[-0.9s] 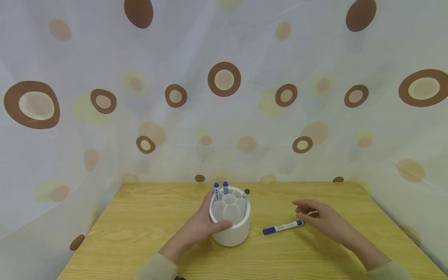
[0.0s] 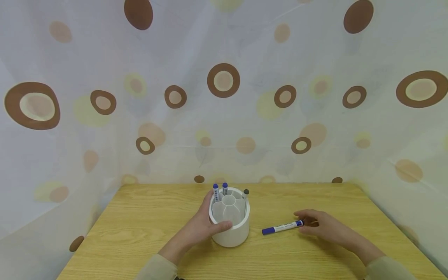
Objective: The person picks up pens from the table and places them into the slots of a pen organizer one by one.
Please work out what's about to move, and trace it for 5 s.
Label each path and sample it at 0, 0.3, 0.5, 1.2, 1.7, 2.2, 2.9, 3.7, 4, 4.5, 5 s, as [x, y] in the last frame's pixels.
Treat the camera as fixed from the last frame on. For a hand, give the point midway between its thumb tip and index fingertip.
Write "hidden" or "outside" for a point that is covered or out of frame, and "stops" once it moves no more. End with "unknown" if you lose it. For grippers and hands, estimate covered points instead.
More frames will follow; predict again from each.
white marker with blue cap: [283, 228] [283, 228] [282, 227] [284, 225] [285, 216] [287, 207] [276, 202] [260, 197] [256, 198] [252, 202] [244, 207]
right hand: [298, 218] [300, 220] [301, 223] [303, 222] [305, 212] [305, 200] [296, 192] [276, 185] [269, 187] [259, 190] [259, 188]

